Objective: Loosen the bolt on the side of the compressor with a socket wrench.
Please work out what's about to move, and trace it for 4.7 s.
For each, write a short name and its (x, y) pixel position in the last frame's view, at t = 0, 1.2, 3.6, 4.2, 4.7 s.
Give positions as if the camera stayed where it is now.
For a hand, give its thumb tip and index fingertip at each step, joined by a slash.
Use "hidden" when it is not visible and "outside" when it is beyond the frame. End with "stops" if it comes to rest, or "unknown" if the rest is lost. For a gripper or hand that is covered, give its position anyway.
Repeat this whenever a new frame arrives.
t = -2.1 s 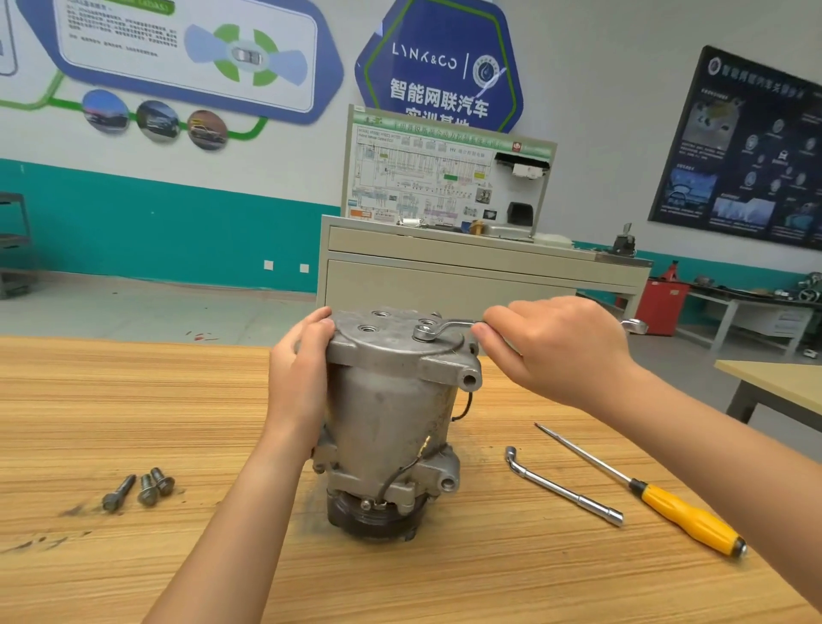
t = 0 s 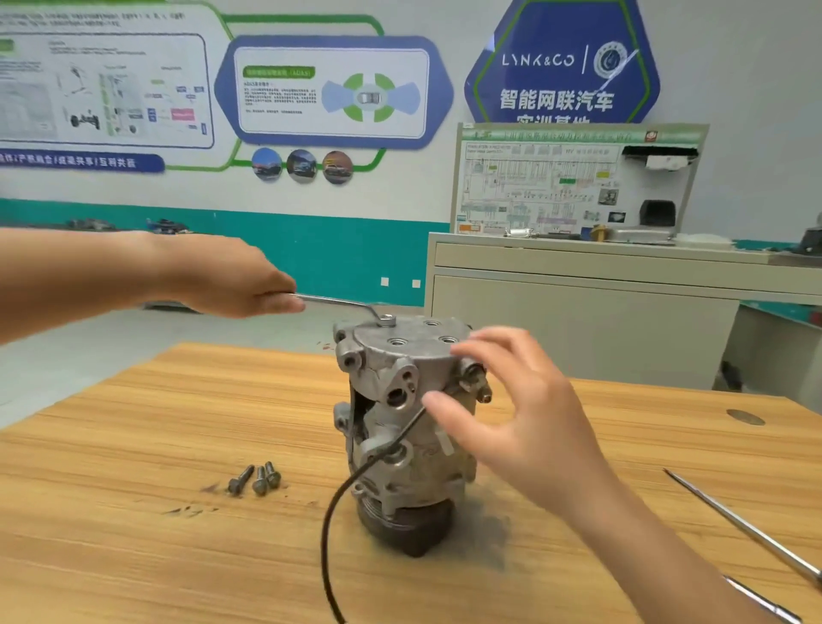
silver offset ring wrench: (302, 299) (334, 294) hidden (355, 288) (297, 319)
gray metal compressor: (408, 431) (395, 418) (389, 397) (391, 404) (349, 417)
steel hex flange bolt: (387, 320) (384, 316) hidden (392, 326) (367, 320)
left hand: (309, 301)/(289, 314) (325, 294)/(278, 302) (574, 301)/(554, 305) (344, 259)/(335, 284) (279, 299)/(310, 305)
right hand: (413, 393)/(432, 340) (379, 390)/(382, 296) (389, 360)/(405, 310) (408, 367)/(422, 310) (471, 346)/(485, 276)

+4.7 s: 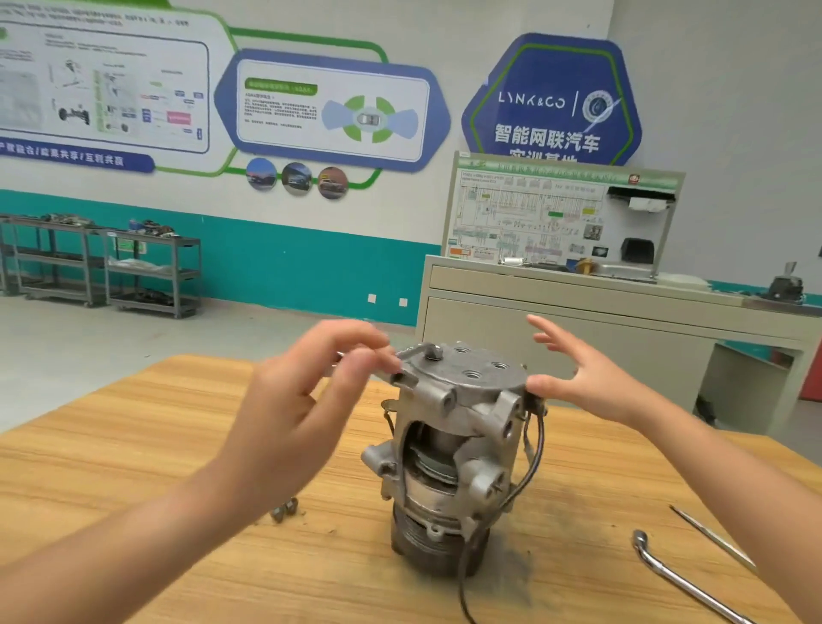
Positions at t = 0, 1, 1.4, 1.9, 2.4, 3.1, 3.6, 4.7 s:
silver offset ring wrench: (396, 356) (506, 362) (541, 361) (548, 350) (529, 345) (594, 377) (625, 383) (592, 373)
gray metal compressor: (452, 457) (469, 458) (483, 458) (487, 454) (493, 457) (491, 482) stops
steel hex flange bolt: (434, 354) (434, 354) (434, 354) (524, 371) (523, 379) (541, 383) (551, 385) (534, 382)
left hand: (387, 337)/(401, 341) (447, 313)/(476, 338) (445, 331)/(459, 343) (432, 353)/(455, 343) (448, 378)/(462, 369) (545, 435)/(513, 409) (556, 444)/(527, 413) (536, 432)/(511, 402)
right hand: (515, 381)/(522, 312) (472, 406)/(523, 390) (533, 421)/(534, 355) (559, 347)/(530, 325) (539, 331)/(529, 331) (644, 383)/(579, 352) (628, 393)/(638, 395) (637, 374)/(600, 377)

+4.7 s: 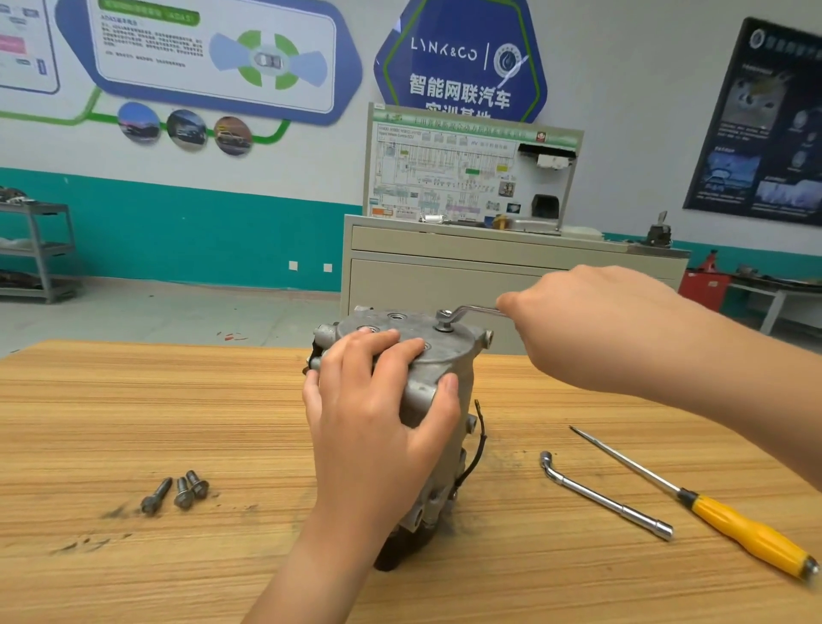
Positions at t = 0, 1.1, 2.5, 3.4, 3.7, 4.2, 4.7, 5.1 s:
silver offset ring wrench: (496, 311) (535, 234) (481, 314) (470, 307) (466, 307) (480, 313) (452, 296) (433, 295)
right hand: (535, 308)/(504, 315) (527, 254)/(511, 228) (534, 312)/(470, 293) (544, 291)/(452, 274) (531, 299)/(480, 295) (508, 316)/(461, 286) (445, 289)/(433, 275) (422, 283)/(393, 266)

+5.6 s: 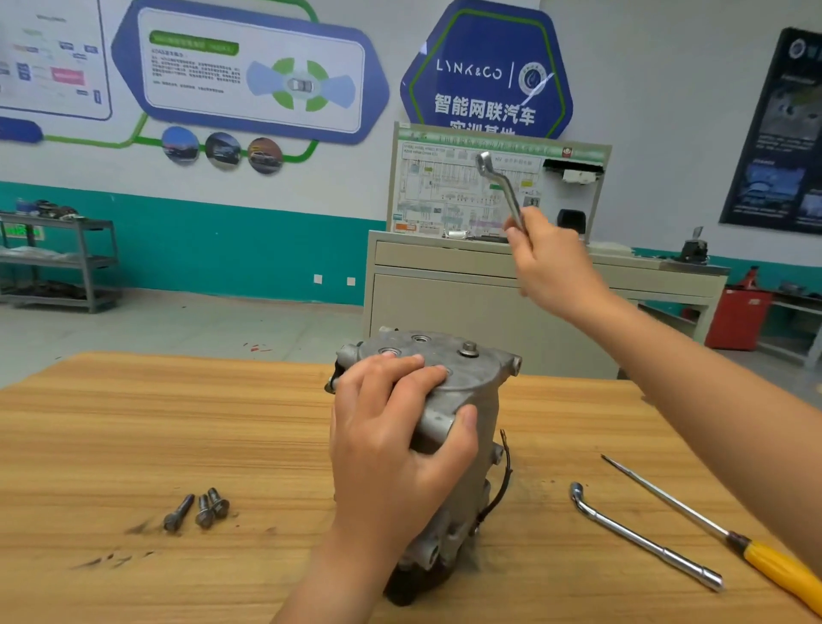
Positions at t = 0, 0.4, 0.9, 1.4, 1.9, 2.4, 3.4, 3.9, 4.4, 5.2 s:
silver offset ring wrench: (516, 212) (538, 339) (530, 346) (472, 315) (561, 230) (522, 336) (510, 332) (520, 345) (499, 319) (551, 342)
left hand: (458, 396)/(437, 370) (459, 399)/(438, 371) (463, 401)/(442, 374) (441, 390)/(434, 369) stops
right hand: (505, 224)/(502, 230) (546, 327)/(501, 301) (538, 348)/(534, 334) (467, 307)/(443, 285) (560, 243)/(542, 236) (552, 338)/(519, 334) (563, 334)/(521, 330) (566, 349)/(521, 329) (508, 324)/(499, 306) (561, 338)/(523, 321)

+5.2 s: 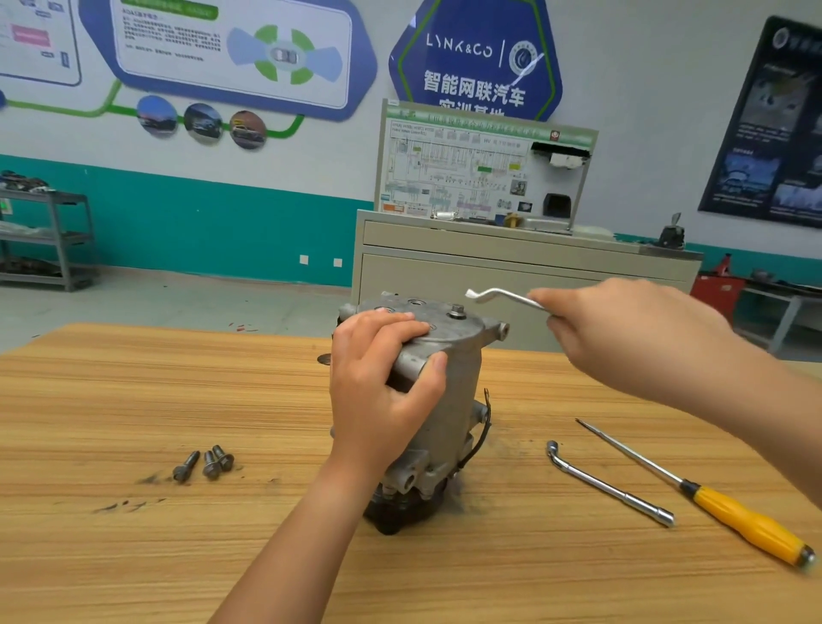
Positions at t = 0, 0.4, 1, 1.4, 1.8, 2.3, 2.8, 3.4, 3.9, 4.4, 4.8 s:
silver offset ring wrench: (533, 304) (493, 306) (445, 275) (530, 277) (493, 311) (503, 299) (496, 289) (531, 228) (509, 302) (519, 296) (492, 205)
right hand: (542, 299)/(509, 285) (556, 316)/(505, 283) (441, 262)/(434, 263) (544, 281)/(514, 250) (523, 304)/(487, 291) (552, 299)/(525, 299) (502, 289)/(496, 281) (534, 231)/(547, 247) (533, 298)/(533, 309) (524, 302)/(536, 306) (481, 211)/(477, 223)

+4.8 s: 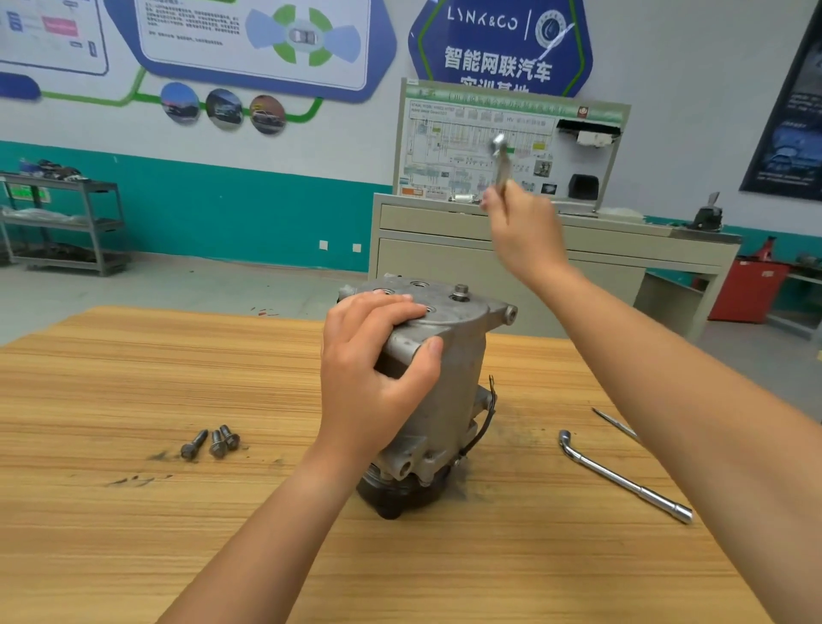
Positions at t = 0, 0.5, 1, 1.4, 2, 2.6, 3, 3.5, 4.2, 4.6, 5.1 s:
silver offset ring wrench: (502, 180) (522, 288) (525, 289) (443, 259) (531, 275) (509, 282) (448, 257) (521, 271) (522, 273) (499, 198) (520, 283)
right hand: (490, 187)/(487, 200) (537, 291)/(528, 305) (550, 294)/(548, 291) (441, 252)/(420, 243) (533, 277)/(520, 277) (543, 281)/(505, 261) (441, 251)/(428, 248) (546, 272)/(523, 268) (525, 273)/(517, 263) (494, 207)/(498, 213) (538, 286)/(528, 290)

